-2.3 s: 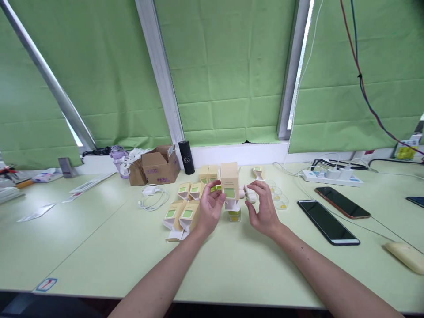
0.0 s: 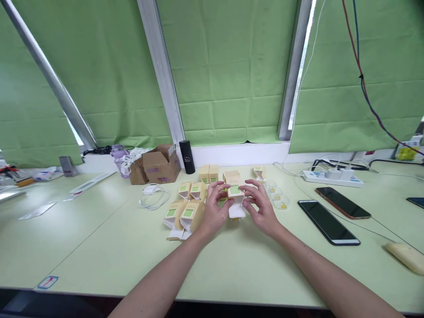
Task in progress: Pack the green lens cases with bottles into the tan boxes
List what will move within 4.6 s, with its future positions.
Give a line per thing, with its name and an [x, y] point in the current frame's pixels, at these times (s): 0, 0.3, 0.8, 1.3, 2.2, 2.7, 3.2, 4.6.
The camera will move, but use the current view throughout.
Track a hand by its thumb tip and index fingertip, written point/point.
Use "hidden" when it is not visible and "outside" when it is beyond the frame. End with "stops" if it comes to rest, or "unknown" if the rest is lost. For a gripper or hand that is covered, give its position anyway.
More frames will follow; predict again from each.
left hand: [233, 198]/[231, 188] [233, 198]/[231, 188] [242, 213]/[234, 184] [243, 211]/[233, 183] [235, 202]/[228, 186] [234, 201]/[228, 187] [234, 200]/[228, 188] [235, 197]/[229, 188]

